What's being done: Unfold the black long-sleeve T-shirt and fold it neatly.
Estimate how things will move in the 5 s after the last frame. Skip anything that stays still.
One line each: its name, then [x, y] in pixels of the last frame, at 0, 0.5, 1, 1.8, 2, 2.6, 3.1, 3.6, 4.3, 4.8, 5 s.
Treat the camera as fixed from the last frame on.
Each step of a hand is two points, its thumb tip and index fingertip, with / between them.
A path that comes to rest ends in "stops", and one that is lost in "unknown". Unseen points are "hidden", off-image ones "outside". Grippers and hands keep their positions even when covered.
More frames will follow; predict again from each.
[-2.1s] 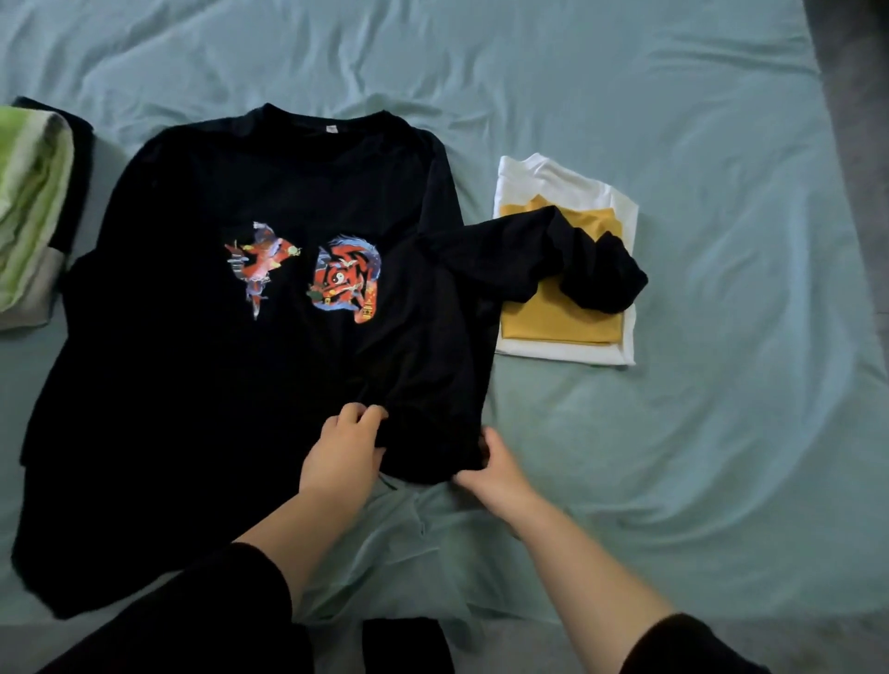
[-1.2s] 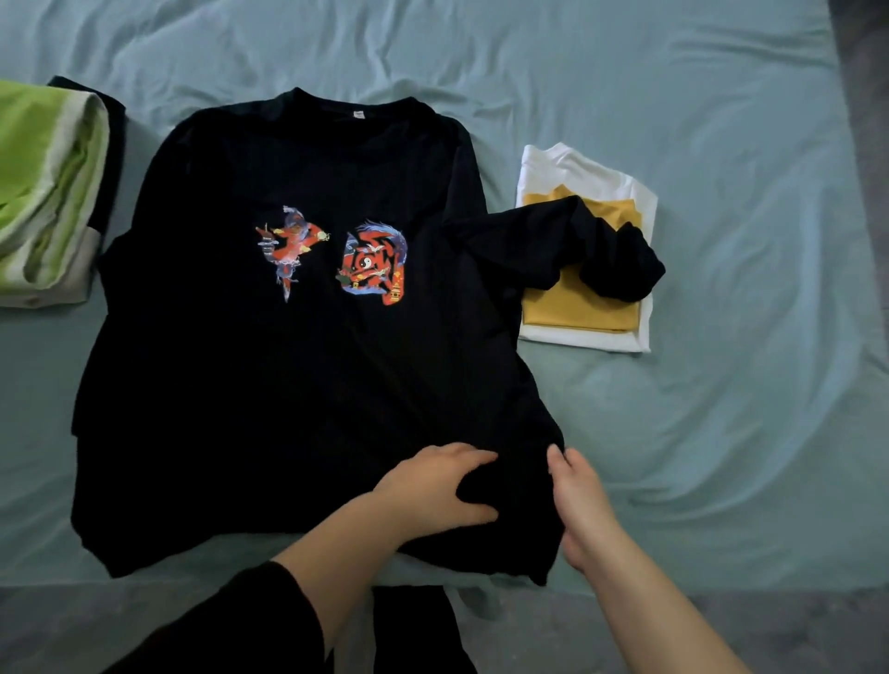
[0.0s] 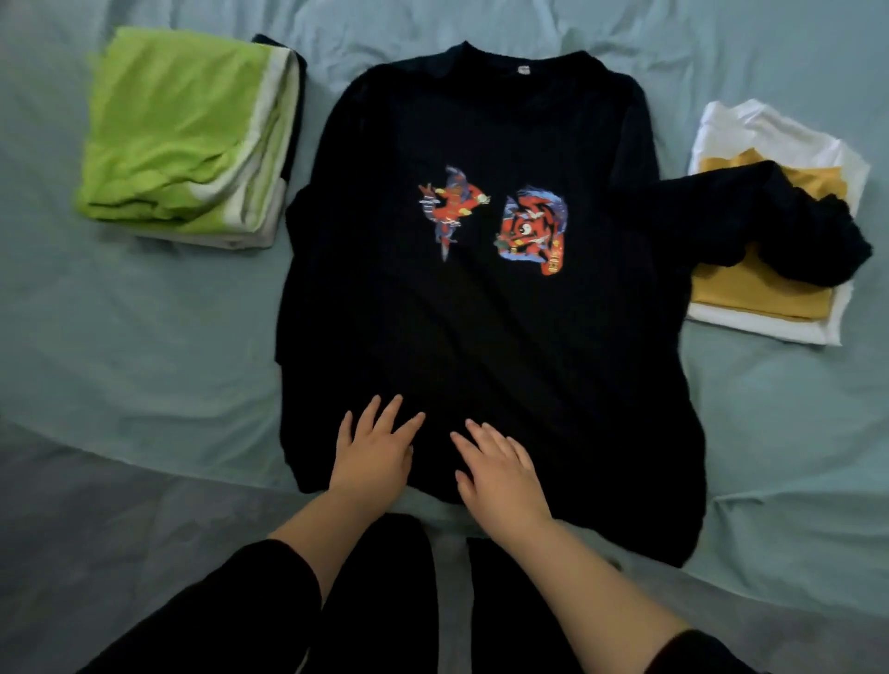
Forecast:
black long-sleeve T-shirt: [486, 295] [467, 303] [465, 301] [454, 299] [475, 301] [471, 308] [480, 305] [472, 305] stops
left hand: [410, 443]/[420, 403] [282, 395]/[289, 385] [322, 339]/[307, 320] [212, 267]/[137, 174] [319, 405]/[275, 376] [296, 430]/[303, 419] [296, 474]/[295, 462] [294, 483]/[281, 484] [275, 442]/[289, 450] [274, 461]/[269, 471] [277, 473]/[252, 464]
right hand: [457, 464]/[453, 421] [316, 451]/[360, 393] [306, 452]/[362, 383] [309, 451]/[360, 381] [316, 452]/[363, 381] [420, 516]/[421, 519] [507, 487]/[499, 473] [474, 470]/[448, 463] [647, 538]/[589, 497] [602, 561]/[606, 555] [603, 560]/[618, 584]

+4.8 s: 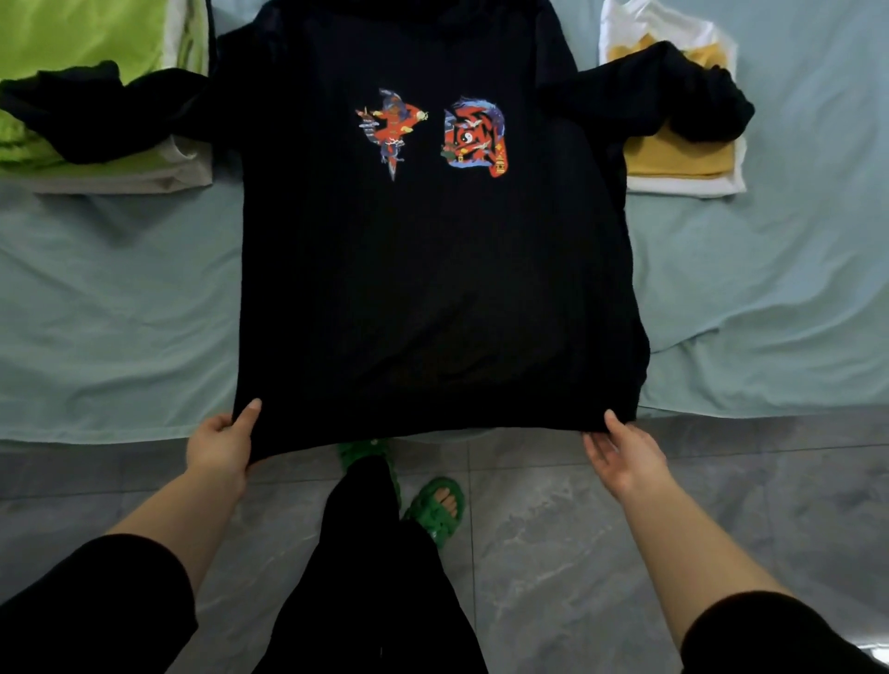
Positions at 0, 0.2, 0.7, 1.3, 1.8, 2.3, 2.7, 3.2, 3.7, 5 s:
black long-sleeve T-shirt: [433, 215] [433, 214] [439, 224] [439, 224] [411, 188] [389, 149] [399, 175] [328, 169] [278, 152] [353, 153]
left hand: [261, 401]/[258, 417] [267, 415]/[236, 415] [396, 383]/[345, 312] [201, 177]/[172, 75] [25, 94]/[6, 76] outside outside outside outside outside
right hand: [600, 413]/[601, 414] [601, 410]/[619, 425] [425, 377]/[454, 331] [298, 242]/[308, 185] [306, 239]/[309, 188] [313, 244]/[314, 189] [312, 238]/[311, 187] outside outside outside

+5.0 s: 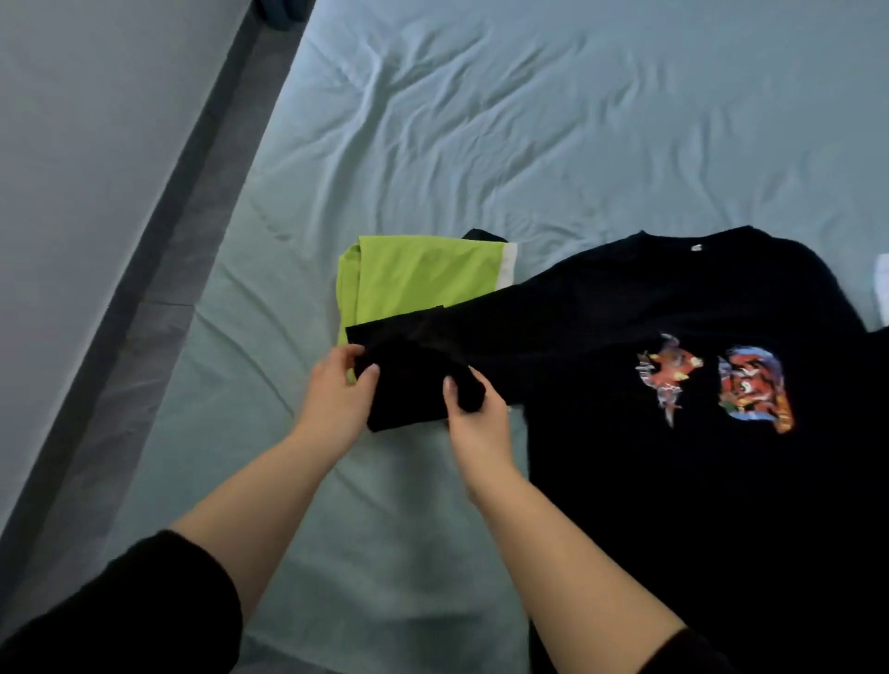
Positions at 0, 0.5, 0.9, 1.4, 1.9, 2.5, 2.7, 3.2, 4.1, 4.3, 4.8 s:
black long-sleeve T-shirt: [708, 452] [686, 444] [675, 448] [694, 450] [709, 439] [706, 421] [706, 421] [706, 421] [800, 439] [879, 440] outside
left hand: [374, 362]/[368, 351] [647, 377]/[630, 325] [662, 403]/[640, 355] [630, 377]/[618, 351] [548, 400]/[538, 391] [579, 399]/[553, 356] [625, 374]/[585, 330] [640, 385]/[582, 333] outside outside outside
right hand: [441, 379]/[438, 363] [787, 339]/[785, 342] [823, 365]/[817, 366] [753, 372]/[753, 414] [526, 316]/[533, 301] [607, 300]/[603, 282] [688, 375]/[704, 340] [698, 367]/[742, 339] outside outside outside

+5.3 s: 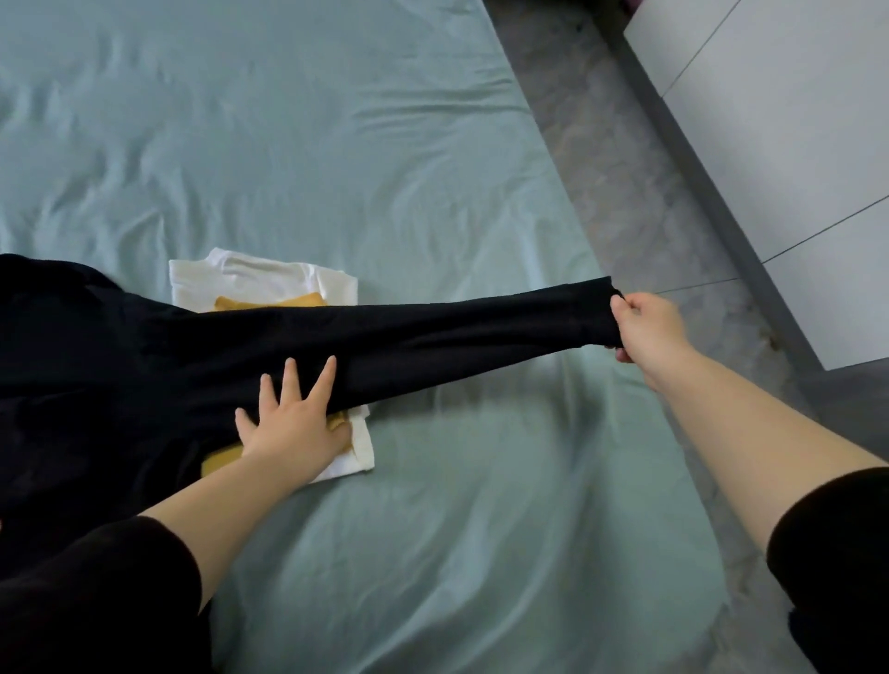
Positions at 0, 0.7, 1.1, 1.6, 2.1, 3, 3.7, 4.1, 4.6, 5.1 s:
black long-sleeve T-shirt: [90, 431] [136, 414] [148, 404] [179, 386] [125, 373] outside outside outside outside outside
left hand: [346, 417]/[330, 352] [383, 444]/[349, 372] [386, 447]/[349, 374] [382, 410]/[354, 350] [362, 364]/[351, 340] outside outside outside outside outside
right hand: [617, 297]/[609, 313] [537, 376]/[551, 388] [577, 343]/[578, 347] [507, 385]/[517, 359] [510, 360]/[503, 359] [110, 442]/[122, 443] [37, 470]/[42, 452] [87, 479]/[104, 472] [41, 399]/[88, 350] [33, 570]/[76, 501]

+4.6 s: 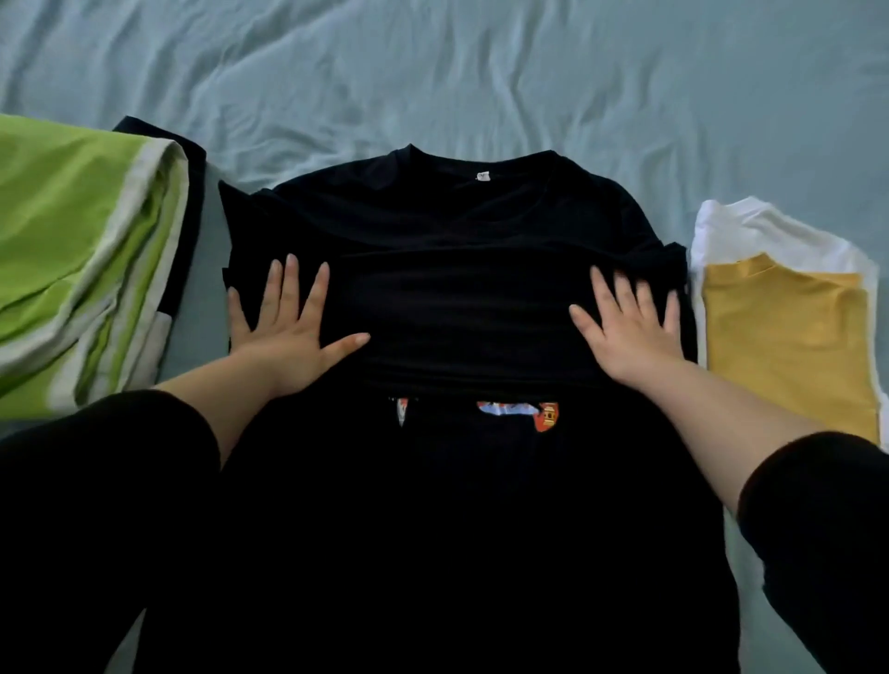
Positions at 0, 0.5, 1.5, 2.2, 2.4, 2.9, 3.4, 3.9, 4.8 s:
black long-sleeve T-shirt: [458, 431] [458, 431] [448, 494] [498, 562] [506, 576] [465, 522] [465, 464] [460, 404] [476, 315]
left hand: [365, 333]/[317, 264] [321, 487]/[306, 412] outside outside outside outside [307, 665]/[317, 648] [272, 439]/[279, 430] [304, 171]/[283, 178]
right hand: [581, 307]/[604, 270] [582, 464]/[597, 412] outside outside outside outside [730, 583]/[697, 565] [714, 430]/[688, 415] [669, 179]/[670, 201]

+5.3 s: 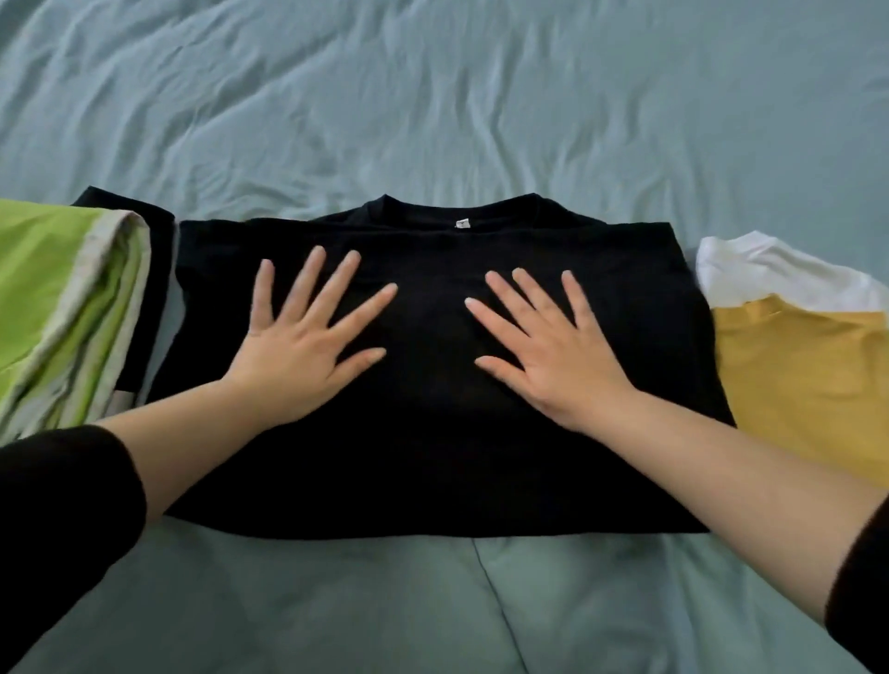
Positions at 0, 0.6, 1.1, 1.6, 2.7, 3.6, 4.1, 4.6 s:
black long-sleeve T-shirt: [444, 372] [444, 372] [444, 372] [455, 394] outside [454, 623] [404, 592] [404, 592]
left hand: [369, 344]/[368, 280] [421, 407]/[417, 338] [435, 552]/[442, 460] [460, 511]/[485, 459] [529, 484]/[529, 465] [395, 527]/[373, 493] [366, 523]/[330, 449] outside/[360, 554]
right hand: [493, 348]/[495, 293] [461, 396]/[459, 339] [646, 541]/[640, 530] [687, 441]/[664, 438] outside/[805, 669] outside [413, 562]/[409, 483] outside/[487, 572]

